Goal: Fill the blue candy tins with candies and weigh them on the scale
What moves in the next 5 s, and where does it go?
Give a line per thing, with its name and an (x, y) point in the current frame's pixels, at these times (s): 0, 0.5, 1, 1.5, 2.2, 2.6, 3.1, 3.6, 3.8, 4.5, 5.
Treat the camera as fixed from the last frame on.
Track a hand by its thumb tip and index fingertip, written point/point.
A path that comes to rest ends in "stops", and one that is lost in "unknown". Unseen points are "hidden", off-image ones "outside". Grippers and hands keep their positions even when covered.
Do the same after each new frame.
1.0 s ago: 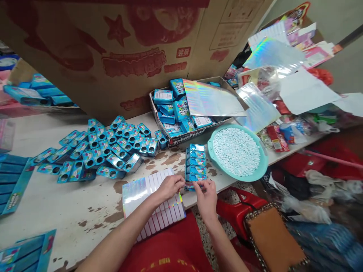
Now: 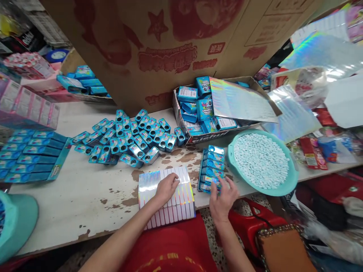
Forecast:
holographic sticker sheet: (167, 198) (167, 198) (166, 201) (168, 197) (172, 196) (172, 196) (172, 196) (169, 197) (171, 199) (170, 200) (175, 199)
holographic sticker strip: hidden hidden hidden (171, 183) (209, 171) (210, 171) (210, 178) (212, 181) stops
holographic sticker strip: hidden hidden hidden hidden hidden hidden hidden hidden hidden (172, 189) (210, 164)
left hand: (178, 181)/(179, 181) (148, 179)/(145, 175) (148, 177)/(151, 177) (154, 171)/(157, 169) (203, 169)/(200, 176) (206, 168)/(202, 171) (206, 169)/(199, 174) (155, 177)/(152, 172) (154, 175)/(152, 176) (160, 171)/(163, 169) (205, 162)/(205, 164)
right hand: (212, 182)/(215, 178) (192, 182)/(192, 182) (159, 181)/(157, 173) (176, 182)/(177, 185) (217, 171)/(215, 175) (217, 170)/(217, 174) (218, 169)/(222, 171) (189, 183)/(189, 180) (168, 181)/(165, 175) (179, 186)/(180, 189) (217, 163)/(215, 167)

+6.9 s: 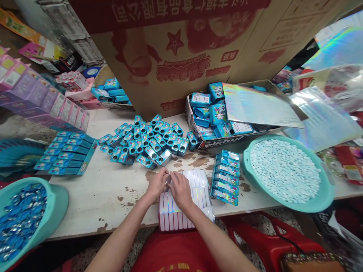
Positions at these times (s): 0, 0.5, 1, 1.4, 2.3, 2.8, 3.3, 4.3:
holographic sticker strip: hidden (187, 182) (219, 168) (224, 162) (225, 166) stops
holographic sticker strip: hidden hidden hidden hidden hidden (165, 178) (164, 183) (227, 154)
left hand: (167, 173)/(168, 174) (168, 171)/(170, 169) (213, 166)/(211, 173) (219, 155)/(217, 160) (164, 176)/(164, 174) (162, 173)/(161, 172) unknown
right hand: (170, 183)/(170, 173) (194, 181)/(195, 185) (226, 168)/(224, 172) (231, 159)/(230, 161) (219, 162)/(220, 159) (169, 179)/(168, 169) (169, 181)/(168, 183) (234, 155)/(232, 156)

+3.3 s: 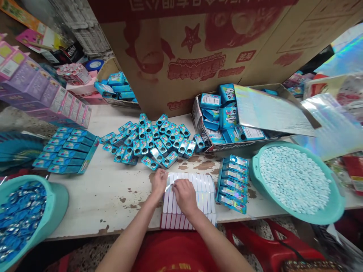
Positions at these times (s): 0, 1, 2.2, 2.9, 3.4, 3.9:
row of blue candy tins: (233, 184) (233, 184) (230, 182) (233, 183) (209, 200) (113, 208)
holographic sticker strip: (170, 187) (236, 160) (231, 164) hidden hidden hidden
right hand: (175, 185)/(174, 187) (245, 161)/(241, 162) (242, 157)/(241, 154) (252, 187)/(239, 181) (215, 212)/(220, 189) (104, 217)/(119, 189)

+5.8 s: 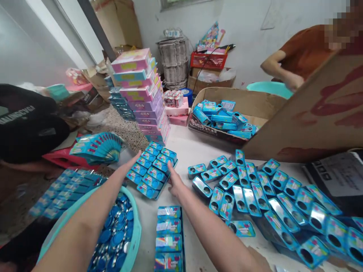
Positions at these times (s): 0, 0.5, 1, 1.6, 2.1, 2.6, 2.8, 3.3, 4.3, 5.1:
row of blue candy tins: (158, 173) (202, 208) outside hidden outside outside outside outside outside hidden
row of blue candy tins: (145, 162) (147, 162) (240, 234) hidden outside outside hidden hidden hidden hidden

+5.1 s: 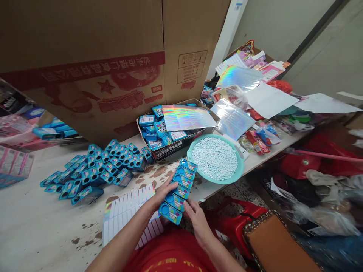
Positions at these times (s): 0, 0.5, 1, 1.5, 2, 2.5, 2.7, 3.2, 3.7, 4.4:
holographic sticker sheet: (130, 219) (130, 219) (130, 219) (137, 224) (143, 223) (136, 223) (129, 227) (130, 223) stops
row of blue candy tins: (179, 190) (179, 190) (170, 177) stops
holographic sticker strip: hidden hidden hidden hidden hidden (105, 228) (114, 210) (149, 211) (165, 177) (167, 170)
left hand: (178, 181)/(177, 170) (171, 174)/(182, 180) (157, 176)/(162, 176) (111, 212)/(112, 206) (115, 213)/(116, 208) (106, 211)/(108, 206) (103, 204)/(106, 198) (145, 210)/(147, 207) (158, 179)/(158, 176) (164, 194)/(162, 183)
right hand: (185, 200)/(181, 196) (191, 180)/(176, 179) (177, 167)/(174, 174) (178, 221)/(178, 220) (121, 213)/(114, 207) (110, 222)/(112, 226) (116, 215)/(119, 218) (153, 207)/(156, 212) (171, 174)/(171, 174) (170, 171)/(177, 169)

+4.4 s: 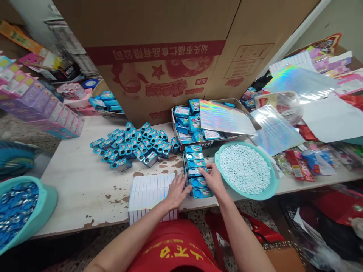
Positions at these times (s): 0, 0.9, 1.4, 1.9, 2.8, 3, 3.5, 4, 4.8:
holographic sticker sheet: (153, 199) (146, 201) (145, 207) (138, 194) (144, 217) (151, 210) (152, 198) (152, 204) (152, 199)
left hand: (188, 185)/(186, 173) (144, 213)/(146, 216) (152, 202)/(152, 191) (135, 175)/(133, 177) (154, 205)/(153, 207) (160, 198)/(158, 201) (167, 194)/(166, 196) (158, 194)/(154, 196) (141, 183)/(133, 187)
right hand: (200, 167)/(205, 166) (176, 193)/(171, 196) (163, 204)/(165, 200) (161, 218)/(163, 203) unknown

